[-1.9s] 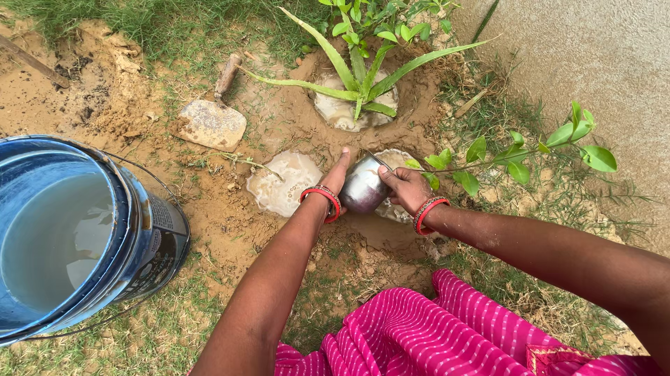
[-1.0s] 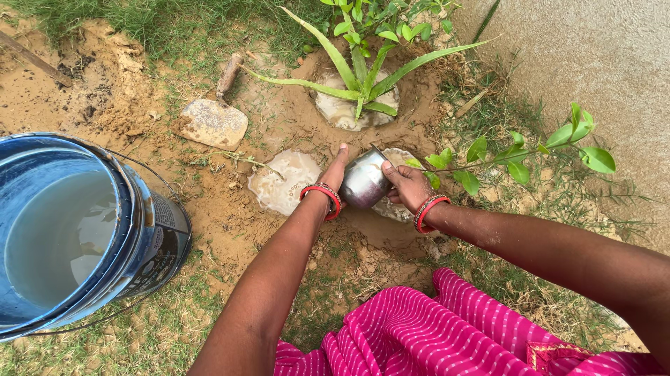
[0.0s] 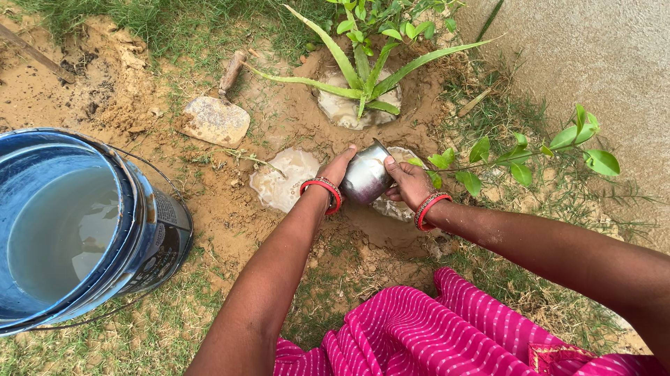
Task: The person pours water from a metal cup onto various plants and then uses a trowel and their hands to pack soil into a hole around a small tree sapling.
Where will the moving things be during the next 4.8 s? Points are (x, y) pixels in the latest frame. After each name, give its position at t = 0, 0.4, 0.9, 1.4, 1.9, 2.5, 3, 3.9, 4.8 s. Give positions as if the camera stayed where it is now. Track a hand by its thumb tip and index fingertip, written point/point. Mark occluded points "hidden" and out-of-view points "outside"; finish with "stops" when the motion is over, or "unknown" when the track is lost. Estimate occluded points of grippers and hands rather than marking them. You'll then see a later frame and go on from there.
small steel cup: (367, 174) (366, 173) (366, 171) (368, 170) (369, 167) (370, 164) (371, 161) (374, 154) (377, 139)
left hand: (353, 145)/(361, 162) (352, 143)/(358, 160) (351, 144)/(360, 158) (353, 141)/(355, 158) (352, 139)/(357, 154) (350, 136)/(350, 153) (349, 132)/(350, 153) (347, 124)/(350, 144) (349, 104)/(349, 129)
right hand: (390, 158)/(384, 175) (390, 157)/(384, 175) (391, 156)/(384, 172) (393, 155)/(386, 172) (396, 152)/(387, 170) (399, 150)/(389, 169) (403, 146)/(389, 168) (412, 140)/(391, 164) (420, 128)/(394, 155)

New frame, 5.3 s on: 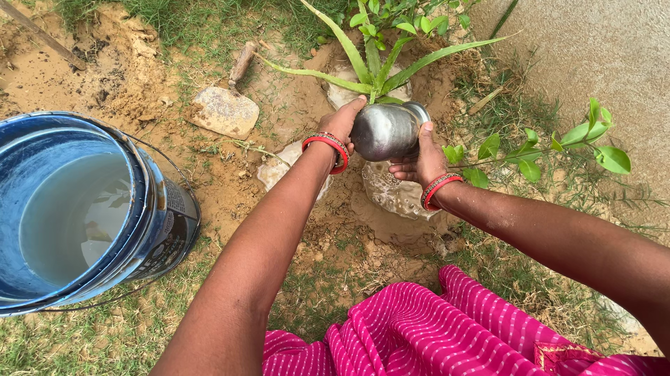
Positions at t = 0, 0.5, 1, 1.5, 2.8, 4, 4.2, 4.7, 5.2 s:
small steel cup: (388, 132) (377, 126) (353, 126) (167, 117) (76, 240) outside outside (336, 31) (352, 60)
left hand: (362, 95)/(359, 118) (350, 90)/(344, 113) (353, 113)/(336, 76) (152, 113)/(145, 81) (63, 256)/(79, 228) outside outside (298, 14)/(309, 28) (312, 44)/(325, 60)
right hand: (432, 123)/(404, 145) (421, 113)/(395, 138) (387, 104)/(377, 123) (176, 102)/(219, 80) (64, 266)/(51, 229) outside/(2, 202) outside (322, 16)/(368, 1) (350, 32)/(383, 43)

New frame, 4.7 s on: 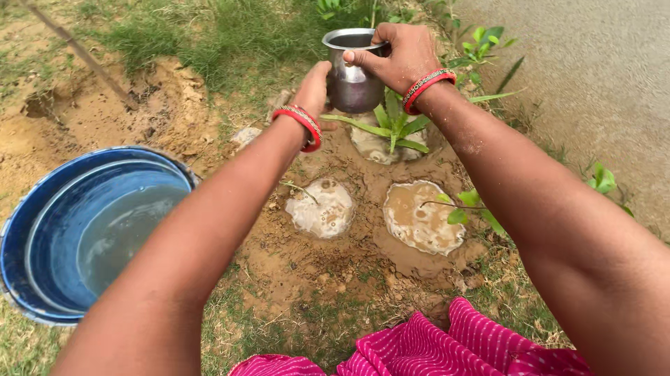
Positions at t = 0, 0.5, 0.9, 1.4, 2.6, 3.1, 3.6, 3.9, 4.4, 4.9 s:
small steel cup: (355, 71) (366, 94) (369, 80) (387, 56) (393, 47) (389, 46) (384, 41) (383, 44) (386, 48) (387, 56)
left hand: (327, 60)/(333, 71) (336, 83)/(344, 97) (357, 76)/(359, 83) (378, 60)/(360, 63) (382, 51)/(365, 50) (379, 51)/(355, 49) (373, 45)/(350, 41) (373, 48)/(350, 45) (374, 52)/(352, 50) (370, 62)/(350, 59)
right hand: (347, 59)/(379, 50) (365, 73)/(389, 81) (374, 51)/(392, 66) (410, 28)/(416, 42) (427, 19)/(422, 34) (424, 25)/(418, 35) (416, 22)/(414, 30) (417, 22)/(414, 30) (416, 26)/(411, 29) (415, 36)/(414, 44)

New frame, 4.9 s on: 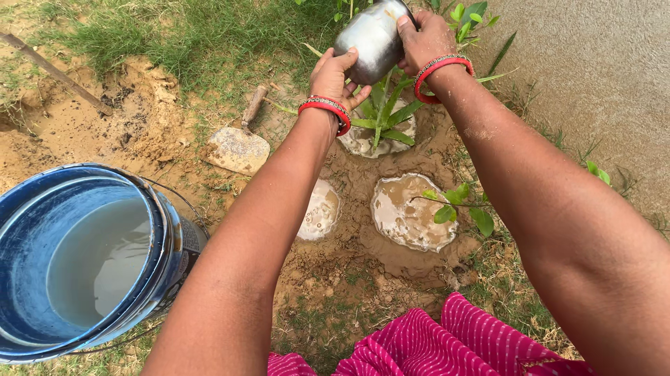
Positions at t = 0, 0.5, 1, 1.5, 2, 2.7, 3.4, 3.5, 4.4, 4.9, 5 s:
small steel cup: (373, 43) (368, 58) (367, 62) (366, 61) (343, 55) (321, 60) (336, 52) (341, 47) (363, 15) (367, 20) (366, 21)
left hand: (353, 50)/(332, 46) (342, 64)/(338, 64) (342, 66)/(342, 73) (339, 64)/(340, 73) (314, 57)/(314, 65) (291, 64)/(292, 71) (309, 55)/(311, 63) (314, 53)/(315, 59) (343, 19)/(322, 11) (348, 15)/(342, 4) (347, 15)/(340, 3)
right hand: (402, 18)/(403, 27) (394, 31)/(396, 56) (395, 35)/(399, 65) (391, 32)/(396, 65) (367, 26)/(372, 50) (343, 36)/(346, 54) (361, 29)/(363, 47) (365, 24)/(367, 43) outside/(389, 18) (399, 3)/(389, 20) (397, 2)/(388, 19)

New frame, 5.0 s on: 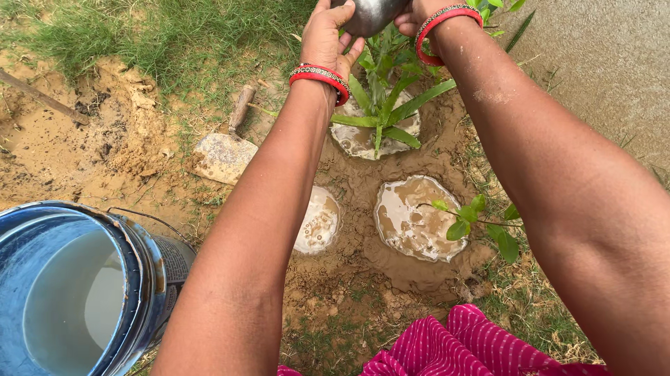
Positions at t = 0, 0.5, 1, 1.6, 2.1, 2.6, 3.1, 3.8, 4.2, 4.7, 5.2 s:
small steel cup: (370, 8) (375, 8) (393, 8) (419, 19) (427, 18) (421, 17) (409, 18) (403, 19) (403, 17) (396, 9) (392, 4)
left hand: (347, 4)/outside (354, 10)/outside (374, 17)/(352, 6) (400, 28)/(373, 17) (408, 27)/(380, 15) (402, 28)/(375, 17) (387, 25)/(371, 16) (381, 26)/(363, 16) (381, 21)/(374, 13) (371, 11)/outside (362, 5)/outside
right hand: outside/(395, 5) outside/(406, 9) outside/(427, 7) outside/(455, 2) outside/(466, 0) outside/(457, 5) outside/(446, 4) outside/(439, 7) outside/(437, 5) outside/(428, 16) outside/(421, 15)

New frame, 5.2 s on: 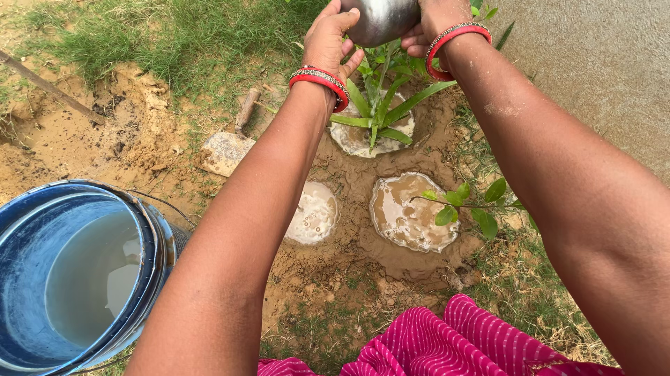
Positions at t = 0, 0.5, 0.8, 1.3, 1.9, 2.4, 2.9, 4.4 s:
small steel cup: (381, 13) (387, 10) (394, 9) (396, 3) outside outside (344, 18) (69, 289)
left hand: (351, 12)/outside (352, 6)/outside (355, 2)/outside outside outside (332, 0)/outside (317, 27)/(304, 32) (59, 287)/(52, 273)
right hand: outside/(409, 23) outside/(409, 20) outside/(412, 19) outside/(412, 16) outside/(409, 12) outside/(400, 13) outside/(379, 7) (327, 216)/(319, 210)

